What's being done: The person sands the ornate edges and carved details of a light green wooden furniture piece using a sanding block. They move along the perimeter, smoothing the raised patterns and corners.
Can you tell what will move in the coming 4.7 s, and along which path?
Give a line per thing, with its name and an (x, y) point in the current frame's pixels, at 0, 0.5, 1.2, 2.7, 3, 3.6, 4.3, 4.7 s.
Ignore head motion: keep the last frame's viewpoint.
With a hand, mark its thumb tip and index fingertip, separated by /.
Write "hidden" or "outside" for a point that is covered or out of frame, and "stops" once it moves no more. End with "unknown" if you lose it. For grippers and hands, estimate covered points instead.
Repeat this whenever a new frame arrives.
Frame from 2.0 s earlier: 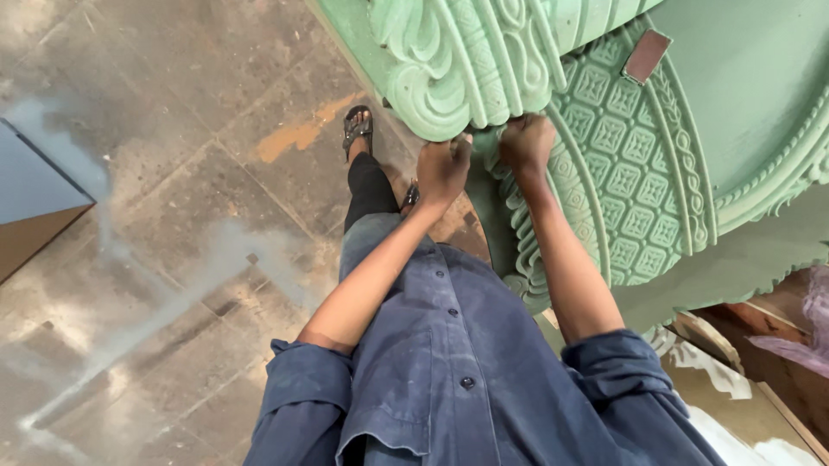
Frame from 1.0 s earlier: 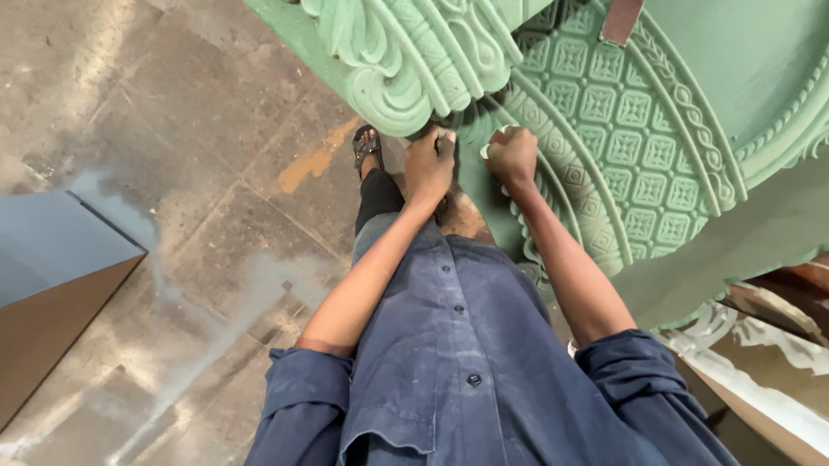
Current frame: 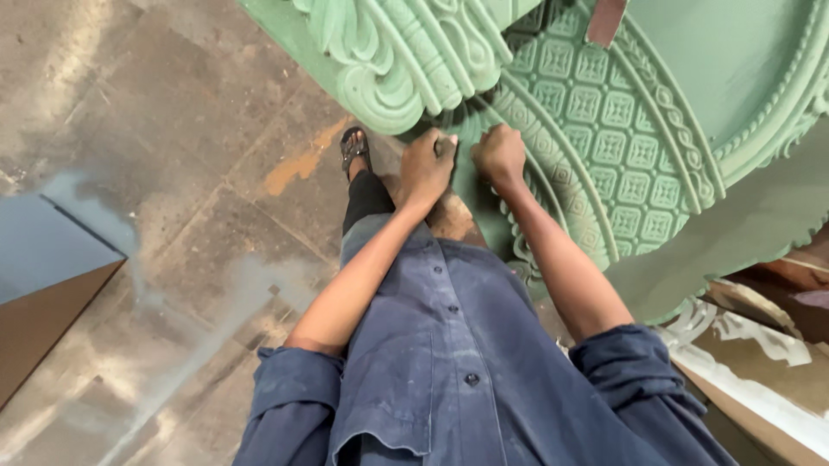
left hand: (455, 130)/(444, 139) (430, 128)/(424, 125) (406, 132)/(400, 127) (386, 135)/(379, 140) (385, 135)/(379, 131) (392, 138)/(389, 138) (415, 160)/(413, 141) (413, 166)/(417, 141)
right hand: (483, 131)/(490, 134) (496, 134)/(505, 135) (454, 104)/(477, 80) (441, 97)/(444, 88) (437, 90)/(444, 66) (430, 103)/(430, 92) (417, 112)/(427, 81) (422, 123)/(422, 97)

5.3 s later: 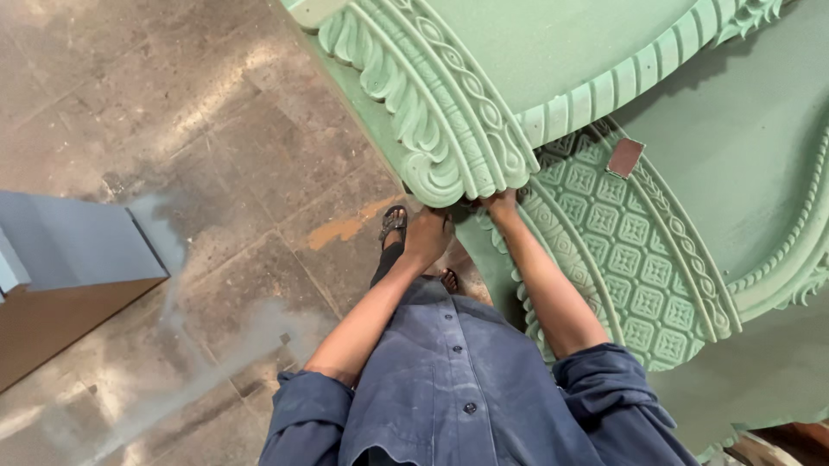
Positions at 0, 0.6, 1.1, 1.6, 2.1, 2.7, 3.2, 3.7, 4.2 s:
left hand: (452, 222)/(450, 210) (439, 213)/(443, 207) (430, 223)/(431, 222) (435, 224)/(434, 221) (421, 226)/(423, 226) (404, 208)/(405, 207) (395, 204)/(398, 205) (403, 211)/(412, 193) (462, 213)/(464, 196)
right hand: (470, 183)/(482, 162) (462, 188)/(480, 178) (482, 179)/(498, 170) (476, 187)/(493, 177) (470, 183)/(483, 173) (478, 190)/(502, 176) (472, 184)/(484, 170) (457, 196)/(464, 182) (514, 230)/(517, 227)

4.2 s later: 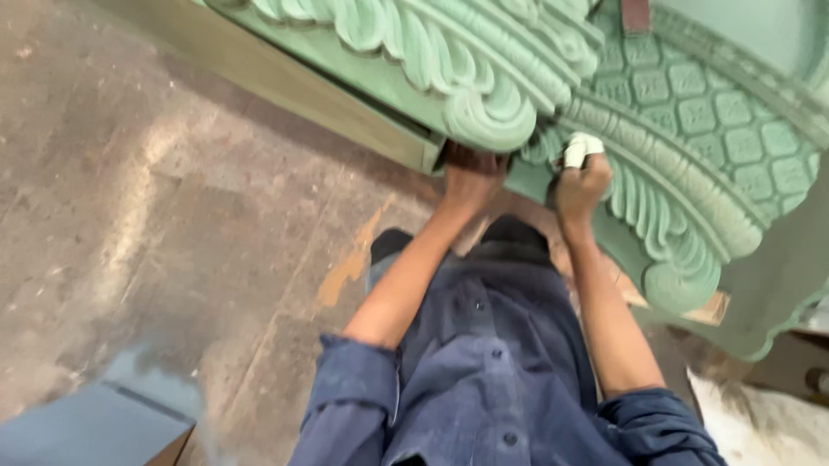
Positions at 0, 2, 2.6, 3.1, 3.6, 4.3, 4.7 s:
small reddish-brown sandpaper piece: hidden hidden hidden (513, 123) (554, 144) (608, 177) (615, 179)
left hand: (504, 162)/(493, 144) (459, 125)/(457, 111) (473, 128)/(456, 120) (514, 132)/(503, 116) (546, 166)/(552, 141) (605, 193)/(613, 165) (618, 211)/(627, 185)
right hand: (575, 144)/(573, 140) (567, 156)/(576, 152) (571, 156)/(575, 149) (694, 161)/(692, 157) (685, 191)/(690, 185) (684, 194)/(684, 185) (705, 198)/(699, 184)

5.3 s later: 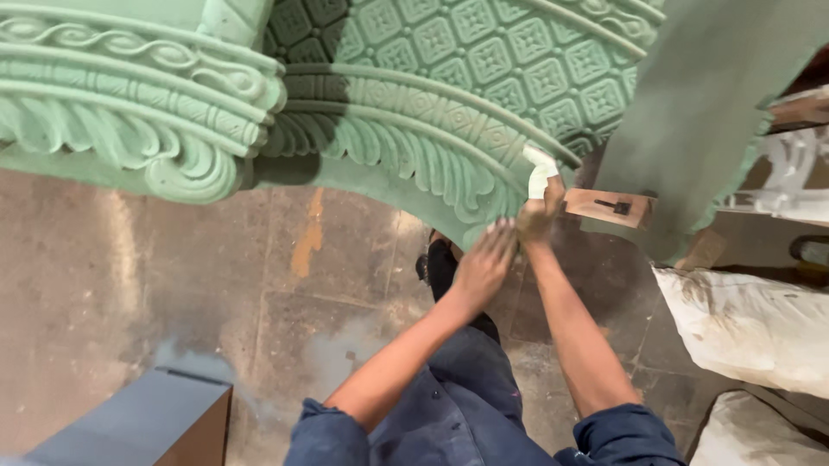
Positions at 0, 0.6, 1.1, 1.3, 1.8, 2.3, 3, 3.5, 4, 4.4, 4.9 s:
small reddish-brown sandpaper piece: (510, 236) (482, 248) (490, 228) (487, 221) (502, 208) (518, 187) (483, 270) (431, 245) (410, 226) hidden hidden
left hand: (510, 254)/(511, 224) (485, 241)/(491, 229) (464, 235)/(464, 226) (459, 238)/(459, 230) (455, 241)/(457, 240) (459, 246)/(459, 243) (472, 300)/(470, 278) (432, 297)/(428, 285) (387, 285)/(383, 274) (323, 245)/(323, 233) (266, 240)/(270, 224)
right hand: (542, 172)/(532, 156) (489, 267)/(494, 226) (506, 230)/(496, 205) (505, 230)/(496, 203) (513, 212)/(500, 200) (531, 197)/(516, 186) (497, 266)/(484, 247) (439, 255)/(441, 223) (411, 226)/(419, 193) (363, 215)/(372, 184) (318, 203)/(319, 181)

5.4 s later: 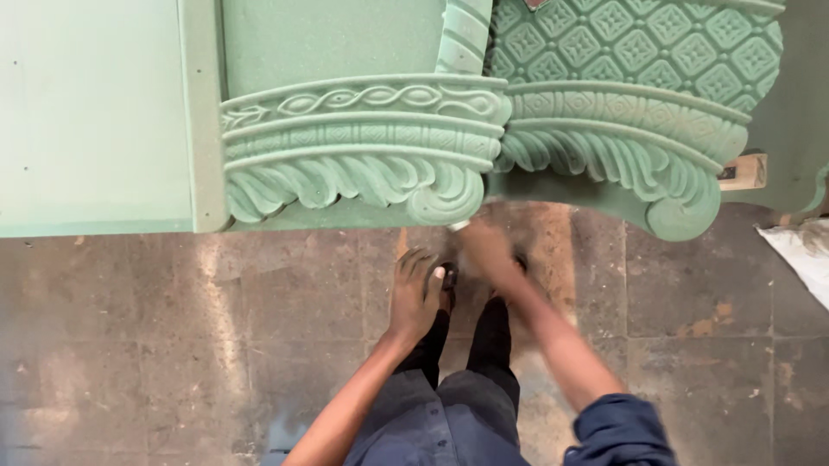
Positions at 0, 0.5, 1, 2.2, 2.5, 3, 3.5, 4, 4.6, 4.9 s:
small reddish-brown sandpaper piece: hidden (531, 204) hidden (470, 263) (426, 232) (513, 218) (520, 223) (528, 228) (598, 239) (650, 261)
left hand: (437, 276)/(432, 261) (458, 265)/(441, 232) (457, 250)/(448, 217) (458, 251)/(471, 248) (424, 225)/(434, 224) (468, 208)/(464, 214) (501, 219)/(492, 217) (534, 219)/(518, 218) (617, 235)/(606, 238) (620, 247)/(615, 249)
right hand: (474, 240)/(469, 215) (509, 237)/(520, 223) (554, 235)/(568, 203) (480, 265)/(481, 254) (544, 243)/(539, 226) (631, 168)/(625, 159) (589, 127)/(583, 108) (546, 169)/(527, 150) (535, 166)/(517, 147) (554, 177)/(541, 157)

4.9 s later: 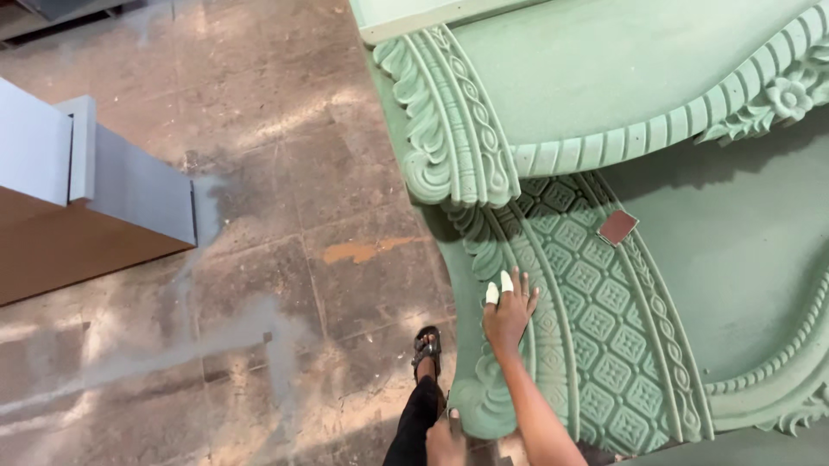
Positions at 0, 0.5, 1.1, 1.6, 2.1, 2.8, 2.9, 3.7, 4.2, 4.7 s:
small reddish-brown sandpaper piece: (449, 417) (438, 370) (443, 353) (450, 363) (464, 335) (415, 308) (416, 260) (473, 318) (463, 275) (475, 322)
left hand: (453, 383)/(451, 386) (443, 378)/(447, 377) (439, 358)/(431, 345) (449, 366)/(443, 343) (458, 361)/(458, 337) (413, 301)/(414, 292) (417, 262)/(416, 252) (466, 314)/(467, 297) (453, 320)/(466, 288) (465, 322)/(462, 296)
right hand: (491, 294)/(502, 276) (493, 335)/(505, 309) (497, 336)/(506, 309) (497, 330)/(508, 305) (498, 329)/(509, 304) (497, 336)/(505, 310) (497, 337)/(505, 312) (511, 338)/(512, 312) stops

